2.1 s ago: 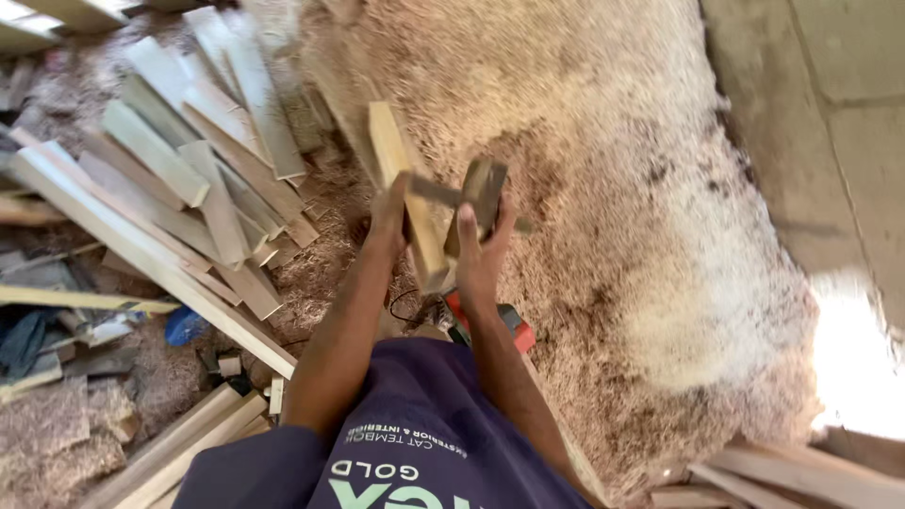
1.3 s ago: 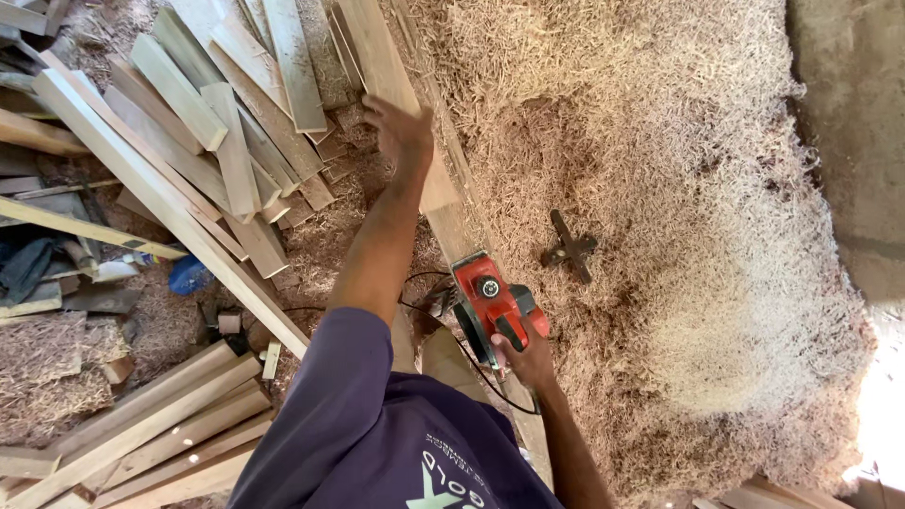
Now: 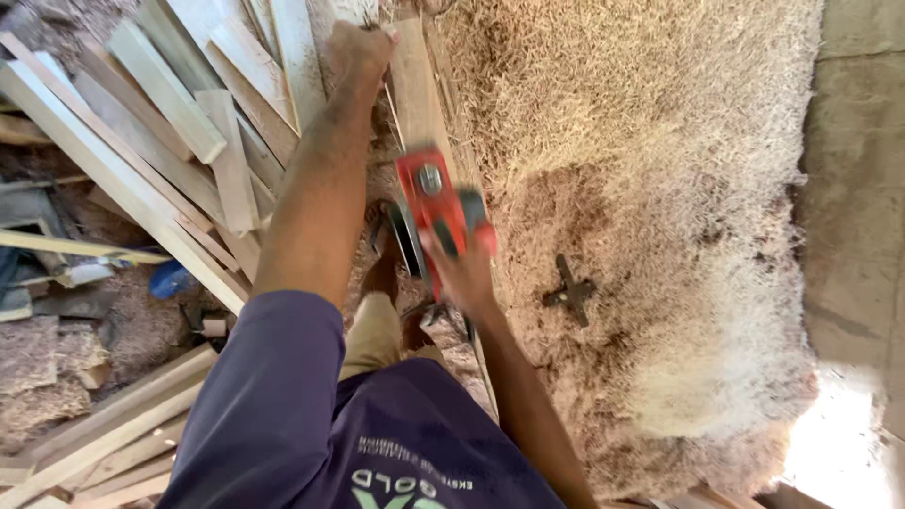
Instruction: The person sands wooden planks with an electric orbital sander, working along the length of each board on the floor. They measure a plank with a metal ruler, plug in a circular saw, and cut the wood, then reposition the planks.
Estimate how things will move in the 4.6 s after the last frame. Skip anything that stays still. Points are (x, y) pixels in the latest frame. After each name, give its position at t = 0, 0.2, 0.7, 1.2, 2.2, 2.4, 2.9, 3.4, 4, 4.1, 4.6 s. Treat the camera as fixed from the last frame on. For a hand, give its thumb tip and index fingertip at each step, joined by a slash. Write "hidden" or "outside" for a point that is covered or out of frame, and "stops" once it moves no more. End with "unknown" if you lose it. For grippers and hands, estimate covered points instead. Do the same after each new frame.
short pale wooden plank: (424, 127) (425, 140) (403, 45) (418, 127) (386, 92) (386, 92) (409, 127) (434, 201) (447, 223) (446, 218) (436, 170)
red electric planer: (438, 215) (454, 281) (416, 135) (438, 234) (440, 244) (419, 189) (440, 229) (487, 347) (487, 345) (485, 335) (455, 253)
left hand: (395, 28)/(365, 36) (393, 37)/(366, 47) (390, 48)/(375, 53) (391, 50)/(376, 60) (452, 225)/(447, 208) (445, 164)/(429, 139) (408, 68)/(408, 15) (418, 132)/(409, 65) (430, 162)/(429, 118) (423, 156)/(431, 120) (432, 137)/(441, 129)
right hand: (424, 237)/(429, 216) (443, 299)/(452, 281) (408, 165)/(415, 162) (431, 264)/(437, 245) (435, 268)/(445, 267) (412, 207)/(419, 200) (436, 250)/(448, 234) (473, 369)/(482, 353) (476, 363)/(485, 356) (473, 350)/(480, 347) (446, 261)/(452, 258)

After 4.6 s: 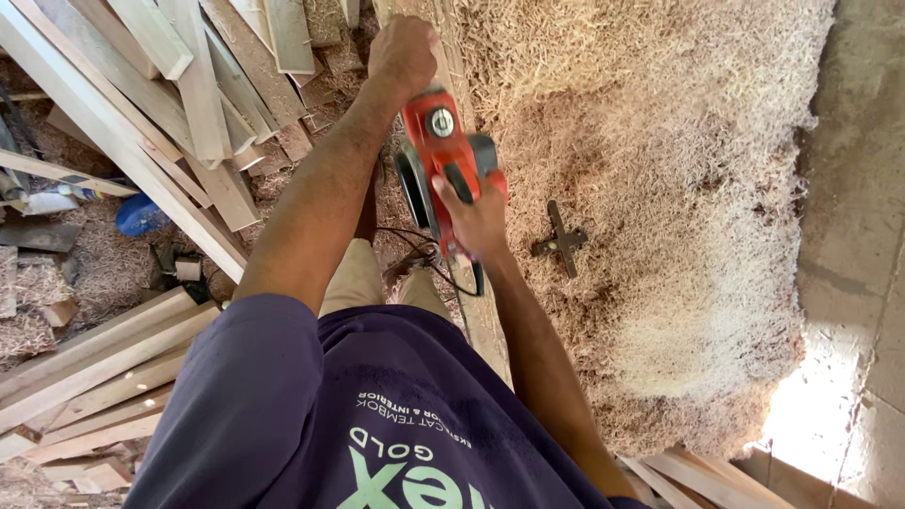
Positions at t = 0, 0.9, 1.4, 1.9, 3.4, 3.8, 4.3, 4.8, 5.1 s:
short pale wooden plank: (431, 82) (461, 234) (451, 202) (442, 128) (451, 138) (459, 141) (466, 232) (458, 192) (458, 155)
red electric planer: (447, 163) (433, 119) (408, 49) (502, 197) (470, 253) (446, 124) (441, 103) (428, 27) (484, 258)
left hand: (429, 49)/(439, 40) (465, 239)/(449, 222) (467, 241)/(442, 231) (410, 196)/(400, 193) (431, 51)/(429, 50) (400, 26)/(409, 29) (474, 248)/(446, 228) (443, 229)/(431, 216) (384, 63)/(393, 41)
right hand: (438, 182)/(445, 182) (424, 127)/(431, 125) (394, 53)/(406, 61) (498, 209)/(506, 202) (462, 278)/(471, 269) (440, 143)/(450, 153) (437, 113)/(448, 130) (423, 39)/(433, 48) (479, 279)/(481, 277)

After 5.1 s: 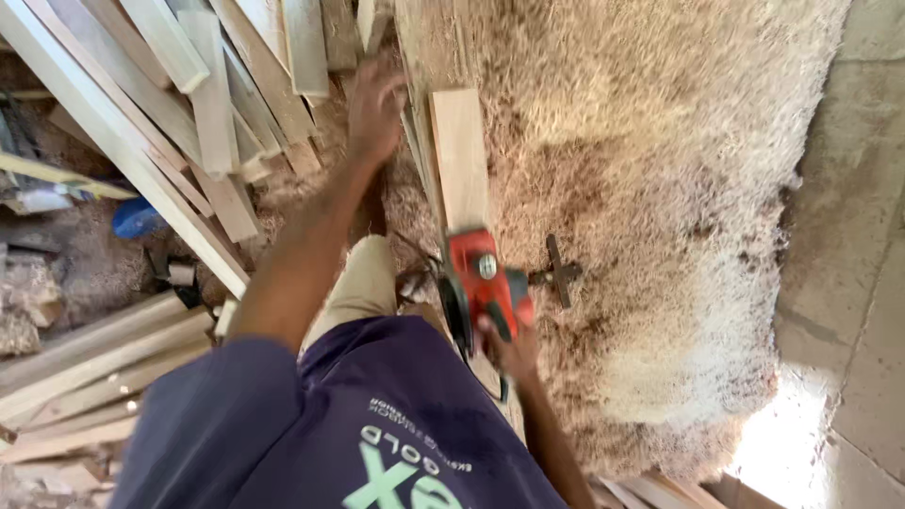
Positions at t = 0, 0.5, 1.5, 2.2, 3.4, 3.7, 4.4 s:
short pale wooden plank: (465, 191) (465, 184) (472, 239) (461, 190) (459, 208) (458, 184) (452, 193)
red electric planer: (485, 293) (480, 280) (466, 109) (495, 293) (477, 61) (527, 271) (491, 361)
left hand: (400, 100)/(410, 81) (430, 96)/(433, 85) (432, 99)/(438, 88) (424, 104)/(427, 89) (410, 101)/(410, 75) (438, 160)/(399, 137) (474, 224)/(429, 193)
right hand: (479, 314)/(481, 310) (479, 306)/(480, 315) (471, 118)/(478, 130) (497, 314)/(498, 314) (474, 80)/(477, 99) (522, 295)/(525, 287) (486, 384)/(489, 372)

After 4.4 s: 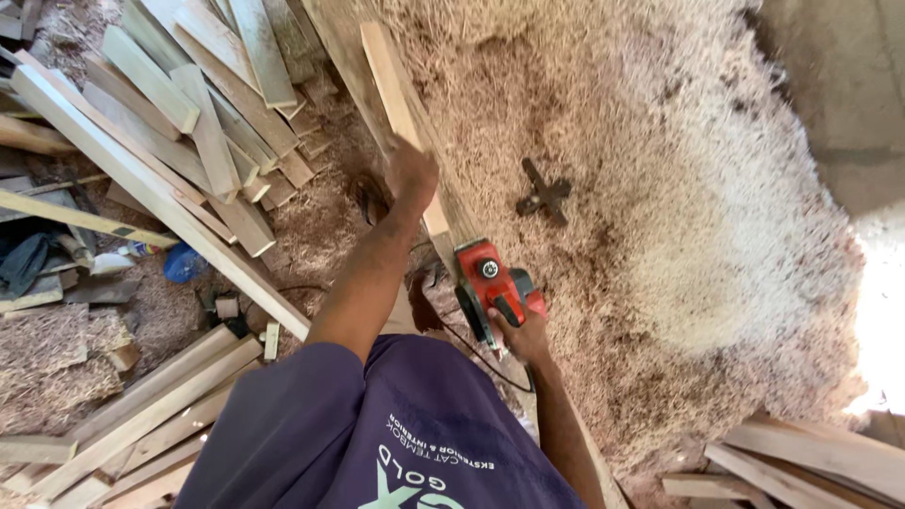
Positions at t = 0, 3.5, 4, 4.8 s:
short pale wooden plank: (403, 127) (404, 109) (394, 89) (441, 209)
red electric planer: (493, 290) (422, 176) (406, 144) (396, 91)
left hand: (433, 152)/(381, 133) (367, 56)/(363, 60) (358, 72)/(361, 63) (360, 71)/(362, 63)
right hand: (492, 313)/(497, 306) (422, 198)/(434, 206) (405, 164)/(423, 182) (402, 102)/(416, 110)

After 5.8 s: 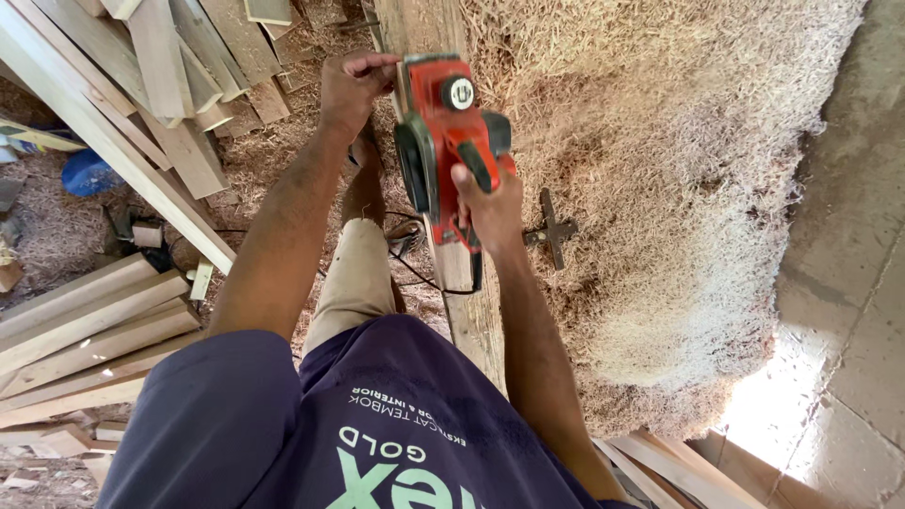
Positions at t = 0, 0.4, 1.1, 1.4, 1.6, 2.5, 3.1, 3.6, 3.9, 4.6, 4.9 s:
short pale wooden plank: (452, 254) (446, 200) (448, 172) (446, 149) (436, 88) (438, 165) (433, 258) (434, 195) (437, 165) (449, 218) (443, 216)
red electric planer: (451, 146) (448, 78) (464, 280) (460, 229) (456, 169) (462, 283) (439, 143) (442, 67) (489, 269) (459, 93) (476, 144)
left hand: (394, 65)/(398, 61) (377, 67)/(390, 57) (380, 61)/(386, 55) (383, 63)/(390, 57) (382, 62)/(387, 58) (399, 55)/(404, 50) (405, 55)/(411, 48) (403, 60)/(410, 51) (402, 61)/(406, 57) (387, 76)/(396, 67) (368, 62)/(370, 49)
right hand: (456, 168)/(464, 182) (454, 73)/(466, 84) (466, 320)/(466, 310) (452, 264)/(458, 266) (447, 192)/(455, 173) (460, 320)/(463, 311) (442, 173)/(454, 191) (459, 67)/(460, 93) (500, 294)/(495, 296) (460, 112)/(465, 113) (474, 168)/(476, 157)

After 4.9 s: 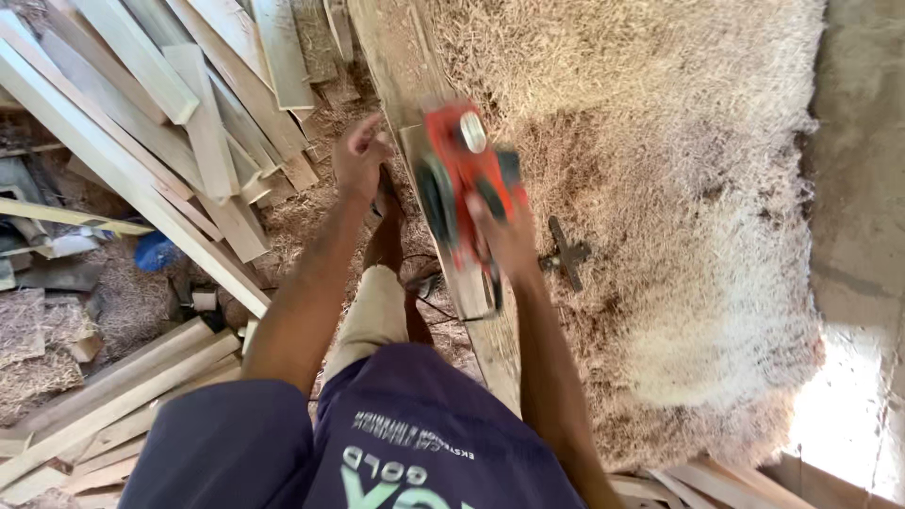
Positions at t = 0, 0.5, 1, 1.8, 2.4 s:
short pale wooden plank: (450, 247) (446, 231) (470, 245) (474, 282) (464, 272)
red electric planer: (471, 181) (518, 377) (506, 358) stops
left hand: (377, 127)/(377, 116) (465, 231)/(405, 207) (470, 224)/(425, 202) (438, 242)/(435, 232) (445, 243)/(444, 238)
right hand: (471, 202)/(474, 193) (518, 400)/(520, 394) (502, 382)/(507, 365) (505, 381)/(507, 367) (508, 376)/(512, 360)

